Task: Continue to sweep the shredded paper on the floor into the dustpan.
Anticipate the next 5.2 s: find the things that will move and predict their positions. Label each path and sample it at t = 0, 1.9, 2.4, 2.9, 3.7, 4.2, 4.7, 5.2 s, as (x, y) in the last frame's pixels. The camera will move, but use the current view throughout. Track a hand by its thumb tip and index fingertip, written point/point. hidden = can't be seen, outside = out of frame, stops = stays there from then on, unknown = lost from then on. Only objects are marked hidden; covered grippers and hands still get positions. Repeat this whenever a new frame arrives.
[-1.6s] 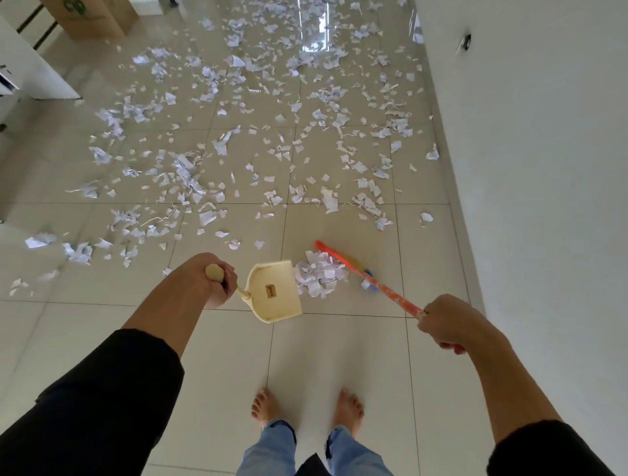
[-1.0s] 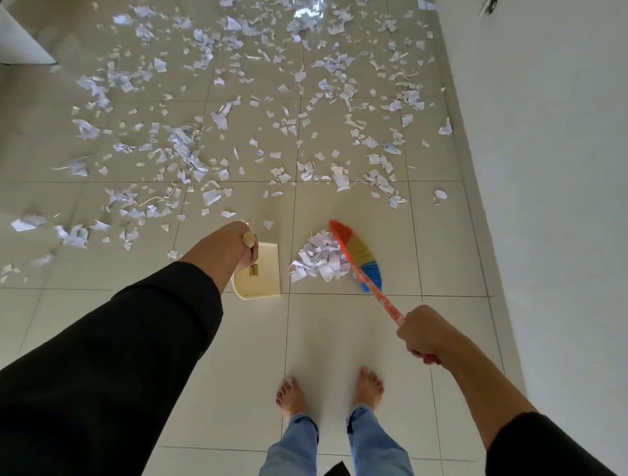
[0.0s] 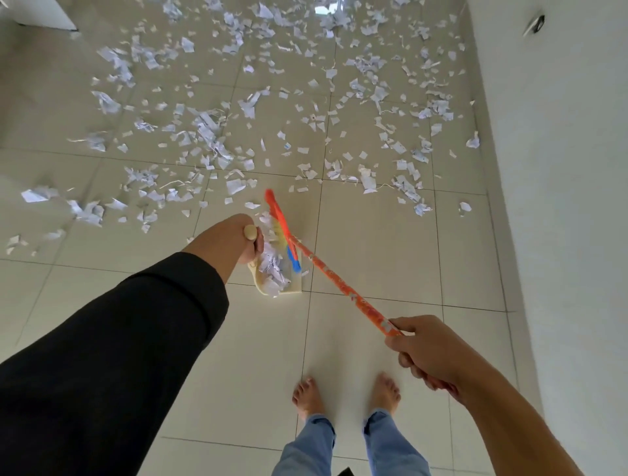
orange broom with multicolored bristles: (312, 259) (230, 261) (279, 268) (303, 254) (345, 255) (316, 254) (270, 275) (266, 283)
right hand: (392, 339)/(380, 337) (281, 281)/(274, 281) (319, 303)/(312, 299) (330, 277)/(328, 273) (385, 302)/(385, 307) (375, 325)/(368, 330) (352, 339)/(344, 347) (354, 347)/(344, 351)

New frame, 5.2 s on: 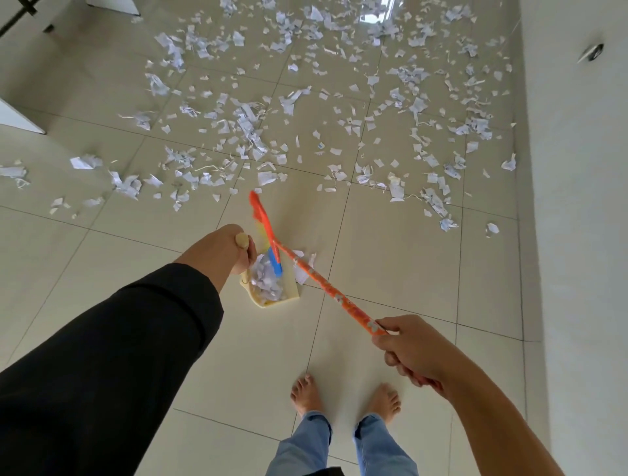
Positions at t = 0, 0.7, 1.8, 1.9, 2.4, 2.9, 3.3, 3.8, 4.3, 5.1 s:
orange broom with multicolored bristles: (301, 265) (306, 275) (294, 303) (292, 301) (302, 310) (309, 284) (306, 293) (297, 318) (306, 287) (292, 308)
right hand: (379, 338)/(368, 340) (393, 315)/(388, 325) (372, 338)/(370, 347) (384, 336)/(380, 344) (367, 339)/(367, 351) (384, 317)/(380, 326) (392, 320)/(385, 325) (366, 345)/(361, 352) (385, 305)/(384, 315) (359, 326)/(356, 331)

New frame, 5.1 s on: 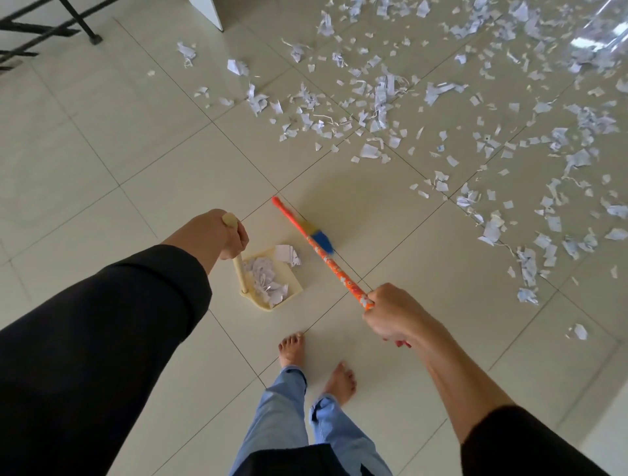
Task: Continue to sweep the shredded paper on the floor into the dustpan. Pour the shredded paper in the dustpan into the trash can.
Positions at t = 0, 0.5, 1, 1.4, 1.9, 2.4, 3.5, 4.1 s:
cream long-handled dustpan: hidden hidden (256, 316) (244, 332) (167, 323) outside outside hidden
orange broom with multicolored bristles: (324, 255) (323, 263) (304, 294) (266, 344) (202, 289) outside outside hidden
small pile of shredded white paper: hidden hidden (255, 319) (246, 335) (169, 327) outside outside hidden
right hand: (372, 307)/(367, 310) (388, 319)/(385, 327) (380, 367)/(370, 369) (340, 404)/(332, 411) (261, 368)/(261, 364) outside/(17, 368) outside outside

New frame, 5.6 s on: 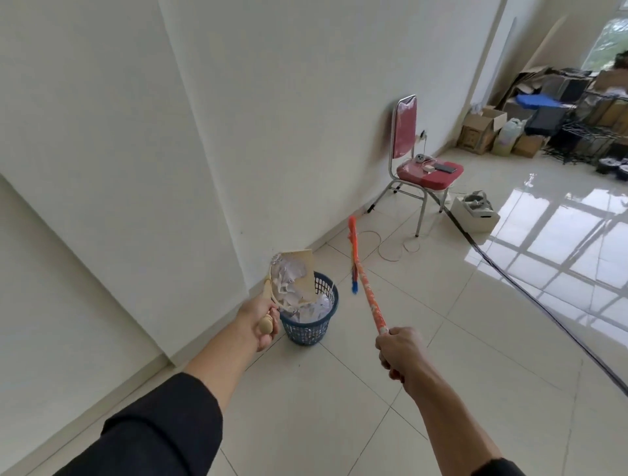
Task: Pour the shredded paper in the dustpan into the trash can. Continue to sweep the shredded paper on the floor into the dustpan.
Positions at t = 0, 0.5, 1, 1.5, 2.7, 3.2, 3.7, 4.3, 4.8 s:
cream long-handled dustpan: (291, 279) (302, 278) (300, 274) (302, 263) (293, 260) (219, 323) outside hidden hidden
orange broom with multicolored bristles: (363, 277) (353, 280) (357, 274) (359, 277) (354, 270) (265, 314) outside hidden hidden
small pile of shredded white paper: (289, 282) (303, 286) (306, 305) (306, 305) (306, 305) (306, 305) (306, 305) hidden hidden
left hand: (274, 314)/(278, 308) (285, 321)/(292, 320) (292, 313)/(288, 311) (291, 315)/(289, 305) (281, 316)/(279, 304) (199, 371)/(205, 367) outside unknown
right hand: (384, 343)/(377, 347) (380, 344)/(372, 349) (385, 342)/(378, 345) (387, 345)/(380, 347) (386, 342)/(378, 339) (304, 383)/(295, 380) outside unknown

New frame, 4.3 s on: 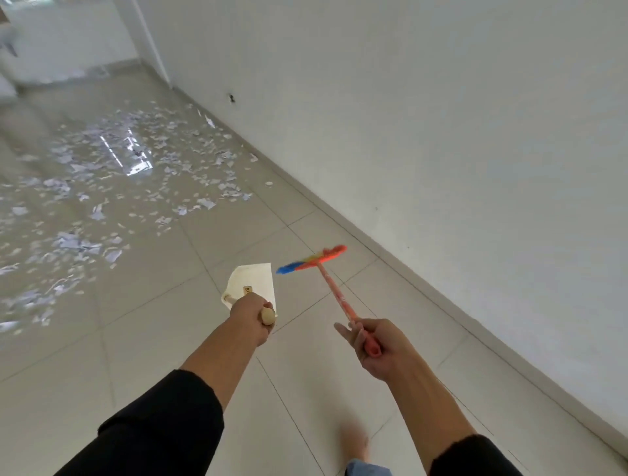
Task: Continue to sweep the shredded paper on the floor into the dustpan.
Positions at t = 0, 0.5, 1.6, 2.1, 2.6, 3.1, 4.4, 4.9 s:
cream long-handled dustpan: (250, 289) (189, 238) (92, 159) (59, 163) (11, 168) outside outside outside
orange broom with multicolored bristles: (327, 278) (239, 223) (139, 151) (120, 157) (67, 145) (31, 167) outside outside
large pile of shredded white paper: (74, 245) (74, 245) (74, 245) (74, 245) (74, 245) (74, 245) outside outside
left hand: (265, 309)/(261, 296) (183, 250)/(181, 247) (83, 173)/(78, 170) (52, 171)/(51, 171) (14, 173)/(11, 169) outside outside outside
right hand: (352, 329)/(346, 324) (264, 234)/(264, 233) (162, 162)/(160, 165) (134, 163)/(134, 165) (93, 149)/(93, 151) (68, 159)/(71, 162) (16, 150)/(22, 150) outside

